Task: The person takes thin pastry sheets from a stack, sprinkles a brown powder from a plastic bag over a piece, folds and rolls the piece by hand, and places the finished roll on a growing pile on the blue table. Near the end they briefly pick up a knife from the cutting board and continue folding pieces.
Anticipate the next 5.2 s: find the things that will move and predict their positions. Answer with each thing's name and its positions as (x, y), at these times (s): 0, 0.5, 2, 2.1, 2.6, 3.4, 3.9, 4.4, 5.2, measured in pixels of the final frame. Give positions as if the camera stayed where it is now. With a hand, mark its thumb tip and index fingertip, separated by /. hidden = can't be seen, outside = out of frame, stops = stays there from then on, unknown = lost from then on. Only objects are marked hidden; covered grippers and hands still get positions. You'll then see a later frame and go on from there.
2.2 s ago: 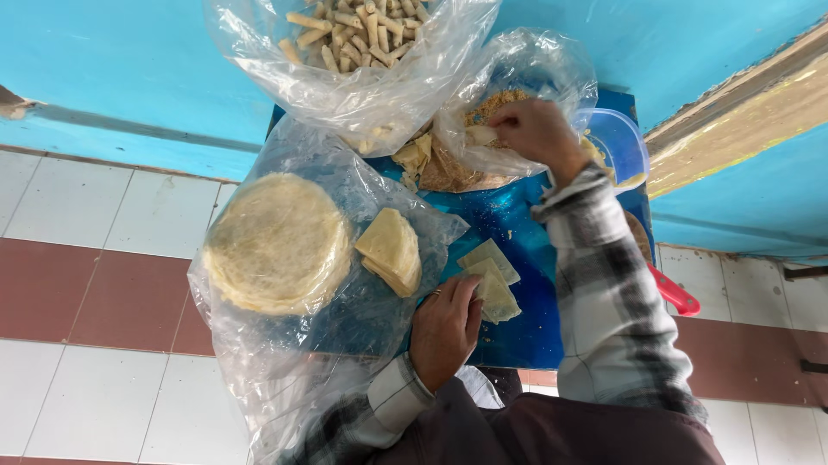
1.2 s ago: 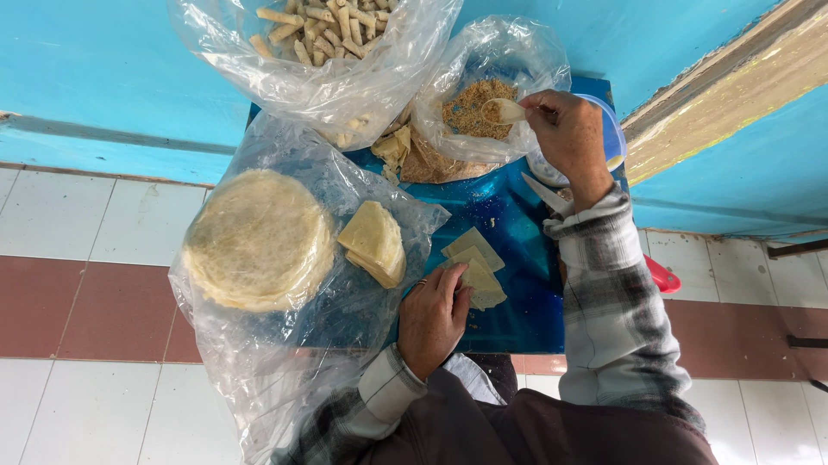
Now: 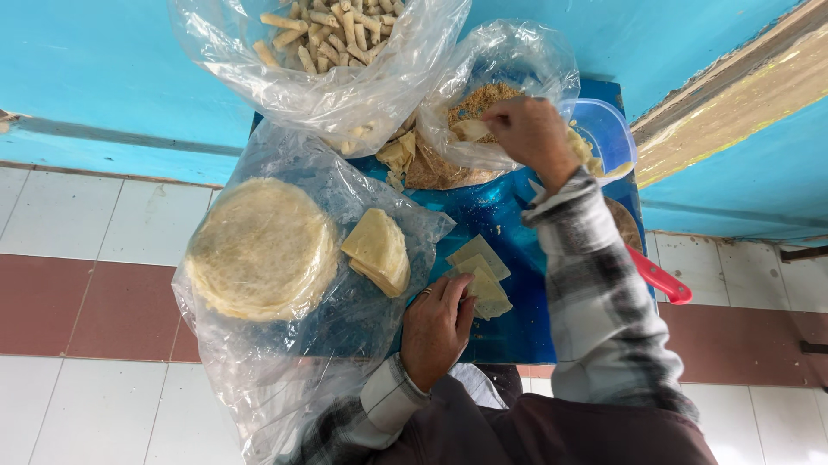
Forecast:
small white plastic spoon: (476, 129) (526, 178) (500, 65) (497, 109) stops
left hand: (474, 298)/(470, 276) (470, 299)/(467, 277) (465, 300)/(462, 277) (465, 299)/(462, 275) (471, 305)/(473, 281) (472, 311)/(471, 298) (463, 314)/(469, 297) (464, 312)/(465, 304) (470, 300)/(466, 296)
right hand: (489, 118)/(485, 117) (548, 178)/(546, 168) (503, 107)/(508, 79) (512, 190)/(516, 173) (500, 310)/(509, 305) (492, 311)/(502, 302) (482, 324)/(487, 299) (485, 313)/(480, 303) (482, 312)/(480, 301)

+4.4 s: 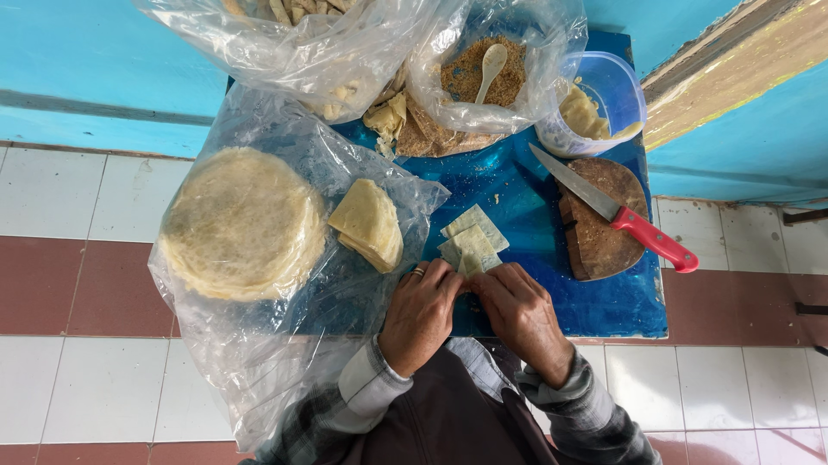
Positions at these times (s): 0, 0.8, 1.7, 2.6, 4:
left hand: (457, 288)/(459, 280) (464, 276)/(460, 273) (463, 281)/(462, 274) (458, 275)/(462, 265) (461, 266)/(463, 252)
right hand: (480, 289)/(474, 279) (476, 288)/(474, 277) (478, 285)/(477, 274) (476, 281)/(481, 269) (479, 270)/(479, 259)

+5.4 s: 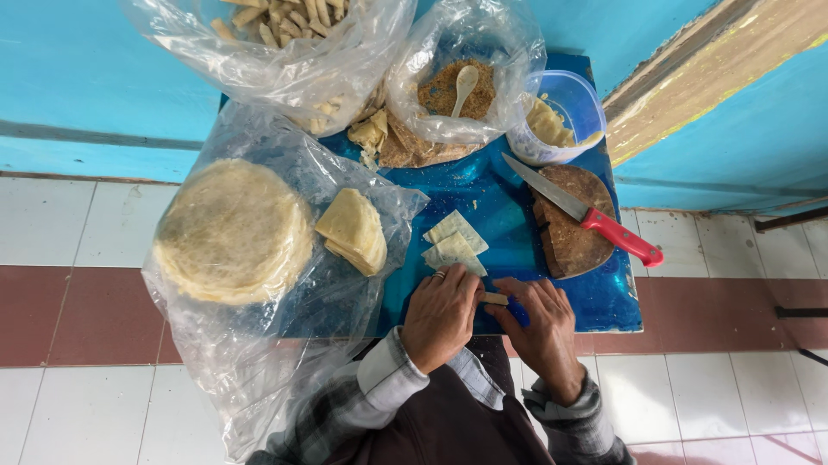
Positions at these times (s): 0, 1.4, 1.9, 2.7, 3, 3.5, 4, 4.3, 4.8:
small white plastic spoon: (463, 89) (452, 76) (442, 106) (472, 254) (464, 257) (484, 250) (463, 101) (465, 110) (465, 110)
left hand: (475, 294)/(474, 290) (442, 300)/(440, 273) (441, 300)/(439, 274) (437, 285)/(439, 256) (434, 283)/(437, 257) (423, 277)/(422, 250) (423, 272)/(422, 264) (431, 268)/(428, 263) (439, 278)/(444, 257)
right hand: (489, 307)/(497, 285) (451, 70)/(464, 79) (450, 92)/(448, 95) (490, 253)/(495, 248) (497, 274)/(486, 254) (519, 257)/(510, 243) (479, 103)/(481, 70) (479, 263)/(490, 259) (466, 275)/(475, 265)

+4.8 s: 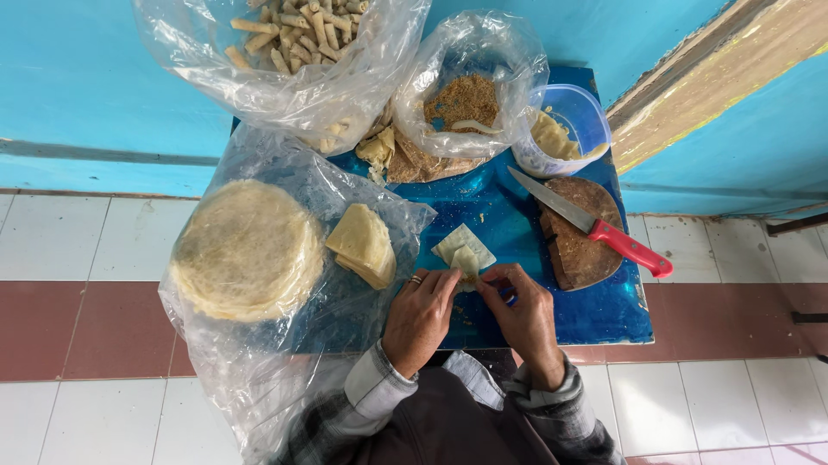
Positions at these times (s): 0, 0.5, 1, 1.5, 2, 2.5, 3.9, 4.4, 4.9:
thin pastry wedge: (467, 271) (462, 262) (461, 259) (463, 260) (463, 255) (464, 255) (472, 251) (474, 266) (519, 123)
left hand: (452, 290)/(457, 269) (443, 280)/(453, 262) (453, 271)/(455, 261) (450, 269)/(455, 258) (451, 261)/(455, 254) (450, 255)/(453, 247) (467, 247)/(458, 245) (469, 271)/(462, 275) (468, 320)/(460, 318)
right hand: (479, 286)/(488, 276) (464, 292)/(465, 270) (467, 270)/(470, 258) (466, 264)/(471, 255) (470, 261)/(471, 255) (472, 262)/(472, 256) (477, 248)/(478, 236) (480, 284)/(480, 266) (525, 133)/(515, 100)

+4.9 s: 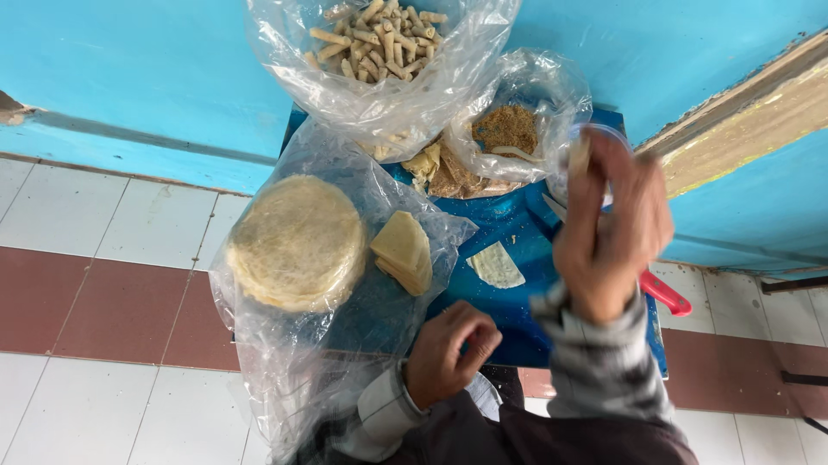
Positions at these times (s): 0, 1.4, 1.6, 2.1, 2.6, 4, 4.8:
thin pastry wedge: (495, 267) (495, 267) (495, 267) (498, 270) (496, 270) (495, 299) (495, 300)
left hand: (498, 336)/(488, 334) (463, 292)/(474, 270) (463, 293)/(475, 273) (472, 285)/(472, 267) (468, 296)/(465, 288) (476, 327)/(478, 307) (481, 327)/(481, 309)
right hand: (591, 169)/(591, 139) (487, 346)/(473, 323) (488, 343)/(476, 330) (498, 257)/(497, 251) (515, 274)/(523, 265) (502, 273)/(498, 265) (567, 206)/(582, 176)

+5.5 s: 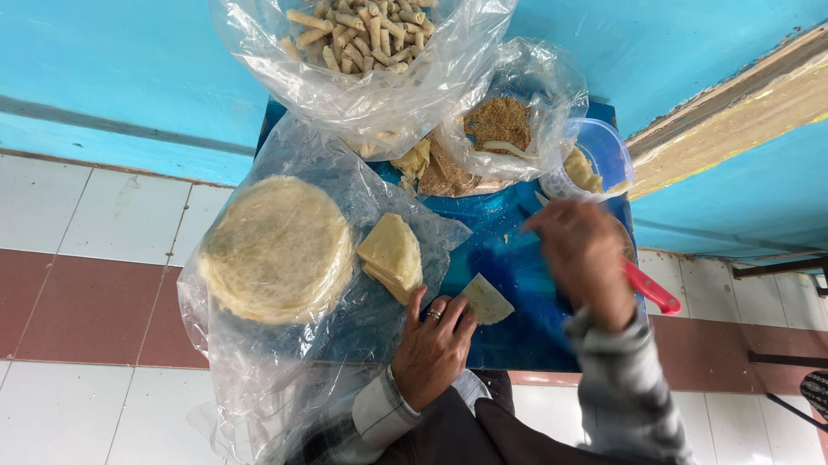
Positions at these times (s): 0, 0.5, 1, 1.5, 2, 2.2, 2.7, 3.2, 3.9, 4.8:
small white plastic spoon: (506, 147) (506, 147) (506, 147) hidden hidden hidden (525, 143) (486, 292) (483, 300) (533, 175)
left hand: (472, 327)/(470, 310) (470, 328)/(468, 311) (470, 329)/(472, 313) (469, 331)/(471, 314) (467, 333)/(468, 312) (467, 331)/(468, 312) (459, 320)/(463, 301) (469, 314)/(469, 286) (465, 309)/(464, 288) (450, 311)/(449, 303)
right hand: (549, 234)/(532, 229) (518, 302)/(489, 273) (538, 249)/(529, 229) (494, 151)/(510, 148) (466, 132)/(468, 130) (467, 135)/(474, 142) (540, 150)/(536, 154) (504, 301)/(500, 291) (518, 314)/(503, 292) (548, 179)/(557, 164)

